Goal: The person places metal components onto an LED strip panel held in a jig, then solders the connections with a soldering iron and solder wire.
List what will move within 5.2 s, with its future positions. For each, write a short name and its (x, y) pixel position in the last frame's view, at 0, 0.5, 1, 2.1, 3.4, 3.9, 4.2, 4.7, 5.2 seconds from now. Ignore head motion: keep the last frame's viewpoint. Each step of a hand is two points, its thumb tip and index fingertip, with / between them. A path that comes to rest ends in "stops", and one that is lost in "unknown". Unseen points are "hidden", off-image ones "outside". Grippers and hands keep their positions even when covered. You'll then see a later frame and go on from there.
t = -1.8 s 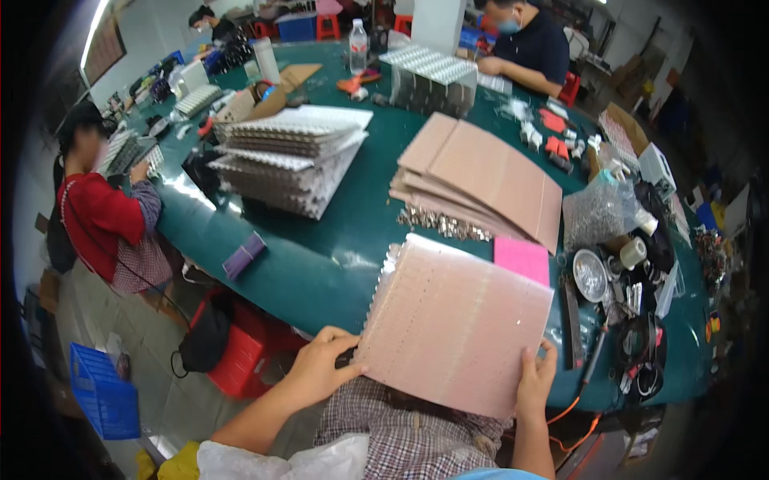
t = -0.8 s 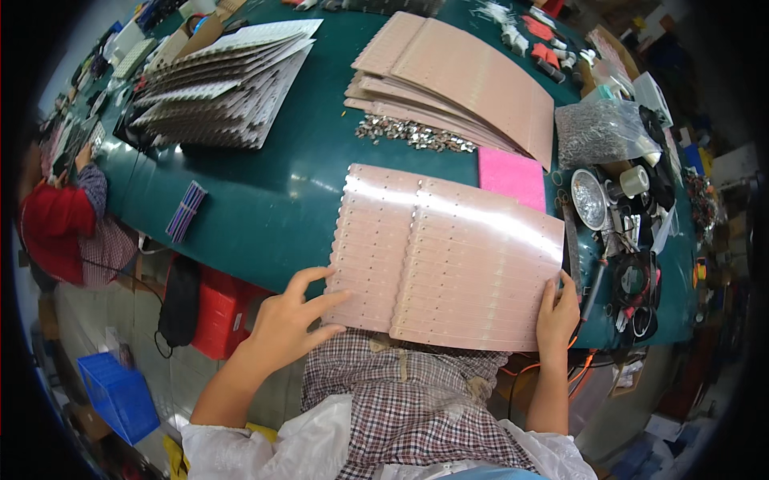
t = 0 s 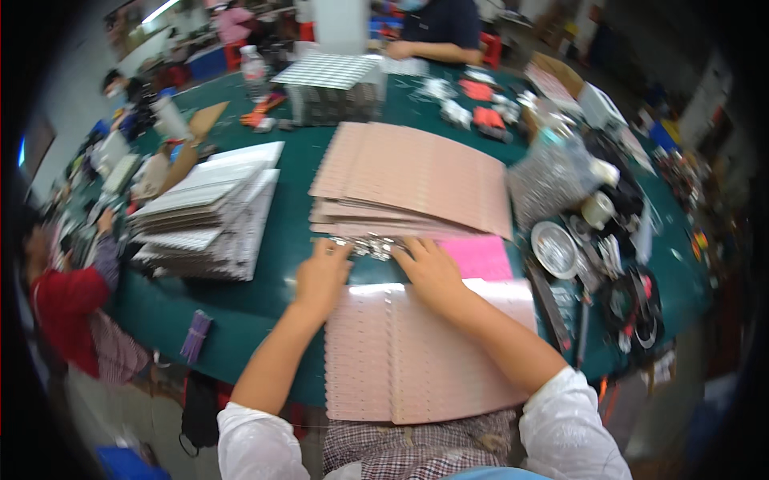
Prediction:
left hand: (348, 265)/(349, 251) (356, 261)/(351, 259) (359, 259)/(353, 256) (361, 281)/(363, 275) (359, 281)/(359, 279) (348, 254)/(345, 247) (349, 259)/(347, 252) (340, 250)/(333, 248) (340, 249)/(335, 249)
right hand: (409, 268)/(396, 249) (410, 261)/(404, 254) (413, 257)/(414, 258) (441, 294)/(438, 289) (441, 280)/(436, 271) (444, 279)/(442, 271) (438, 277)/(438, 273) stops

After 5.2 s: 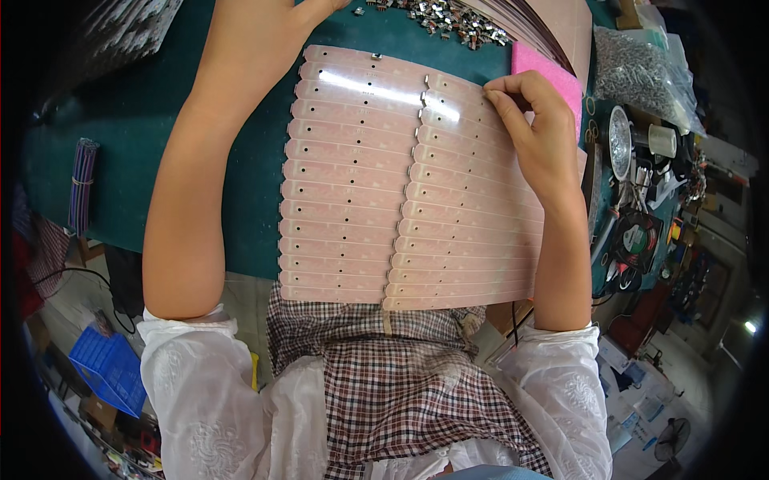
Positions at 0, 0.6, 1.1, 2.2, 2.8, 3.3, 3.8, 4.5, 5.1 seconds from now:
small metal clip: hidden hidden hidden hidden hidden (499, 103) (489, 107) (480, 108) (483, 109)
left hand: outside outside (346, 5)/(351, 0) (353, 40)/(352, 34) (372, 59)/(366, 53) (368, 62)/(362, 57) (364, 59)/(363, 54) (339, 4)/outside (335, 4)/(324, 2)
right hand: (493, 93)/(495, 89) (496, 95)/(496, 85) (381, 14)/(383, 10) (392, 56)/(394, 49) (417, 53)/(413, 33) (511, 100)/(507, 85) (496, 110)/(497, 104) (486, 112)/(489, 108) (458, 39)/(460, 32)

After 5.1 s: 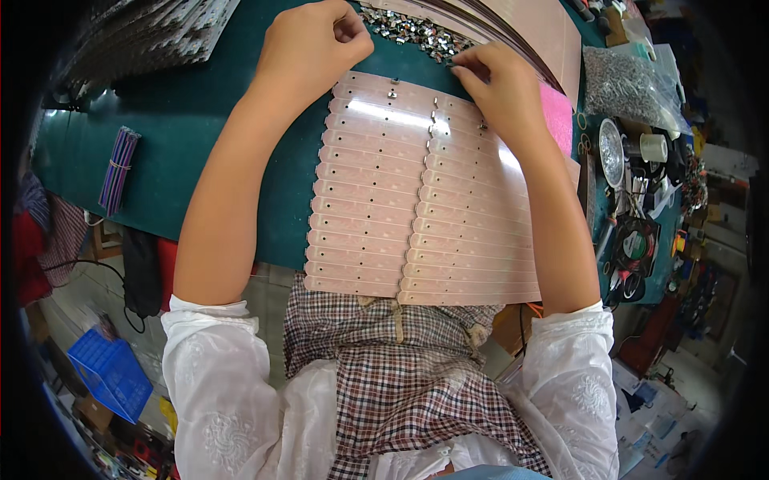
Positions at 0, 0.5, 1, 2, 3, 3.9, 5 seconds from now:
small metal clip: hidden (476, 77) (500, 143) (482, 135) stops
left hand: (361, 38)/(351, 35) (385, 103)/(375, 95) (386, 98)/(376, 90) (377, 103)/(374, 94) (355, 42)/(351, 34) (400, 48)/(390, 41) (380, 116)/(371, 109)
right hand: (461, 69)/(463, 63) (481, 72)/(484, 68) (506, 150)/(505, 139) (488, 139)/(492, 137) (485, 143)/(490, 140) (440, 61)/(447, 59) (517, 125)/(515, 115)

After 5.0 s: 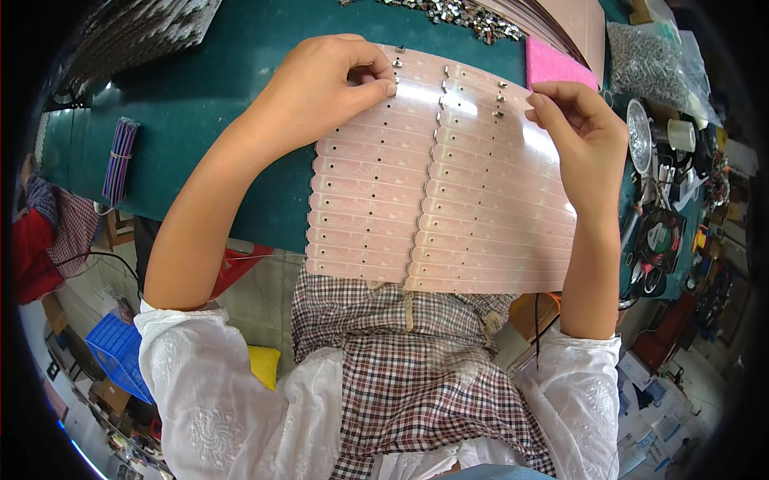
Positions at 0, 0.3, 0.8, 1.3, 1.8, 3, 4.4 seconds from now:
small metal clip: (530, 96) (531, 121) (498, 125) stops
small metal clip: hidden hidden hidden hidden hidden (542, 74) (494, 141)
left hand: (387, 88)/(377, 80) (386, 92)/(382, 83) (379, 94)/(377, 84) (368, 75)/(366, 63) (431, 16)/(424, 8) (379, 108)/(372, 99) (366, 102)/(364, 87)
right hand: (539, 98)/(536, 87) (540, 126)/(538, 114) (506, 127)/(509, 123) (503, 130)/(508, 125) (509, 126)/(513, 122) (546, 77)/(544, 69) (500, 145)/(503, 139)

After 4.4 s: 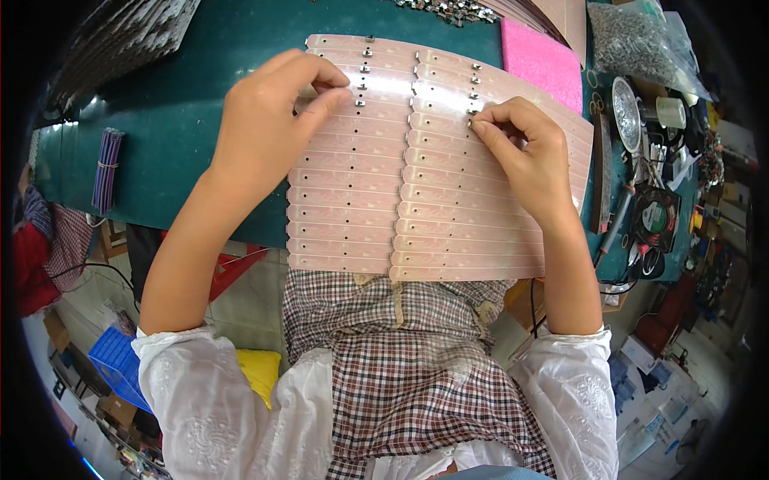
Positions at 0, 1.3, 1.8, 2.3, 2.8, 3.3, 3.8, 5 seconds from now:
small metal clip: hidden hidden (487, 11) (526, 78) (512, 130) (497, 147) (470, 138) (467, 144)
left hand: (338, 94)/(334, 79) (430, 14)/(423, 6) (342, 119)/(330, 110) (347, 113)/(338, 106) (349, 114)/(340, 107) (349, 118)/(339, 109) (334, 127)/(338, 116) (447, 18)/(433, 10)
right hand: (479, 127)/(482, 122) (461, 26)/(466, 22) (490, 21)/(485, 7) (536, 84)/(527, 71) (519, 137)/(515, 122) (502, 150)/(499, 142) (476, 142)/(481, 140) (486, 138)/(491, 135)

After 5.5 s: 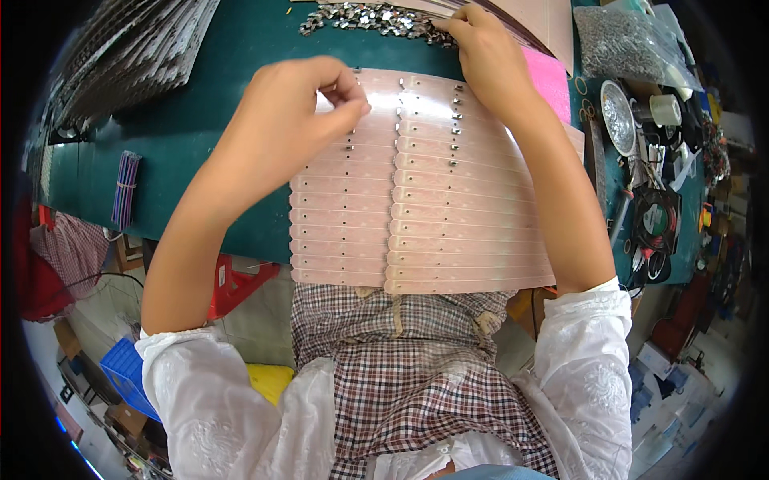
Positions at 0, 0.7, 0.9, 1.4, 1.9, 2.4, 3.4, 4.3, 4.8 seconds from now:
small metal clip: (367, 104) (349, 153) (349, 154) (348, 158) (348, 161) stops
small metal clip: hidden hidden (478, 34) (510, 87) (453, 170) (451, 173) stops
left hand: (358, 105)/(346, 100) (340, 155)/(336, 148) (341, 156)/(336, 150) (336, 170)/(341, 161) (339, 161)/(336, 153) (305, 125)/(303, 117) (437, 53)/(425, 49) (335, 176)/(327, 166) (337, 170)/(328, 159)
right hand: (464, 40)/(442, 23) (478, 37)/(469, 30) (491, 37)/(481, 28) (521, 95)/(514, 78) (462, 170)/(465, 163) (463, 171)/(467, 165) (495, 108)/(498, 104) (508, 70)/(514, 65) (510, 162)/(509, 146)

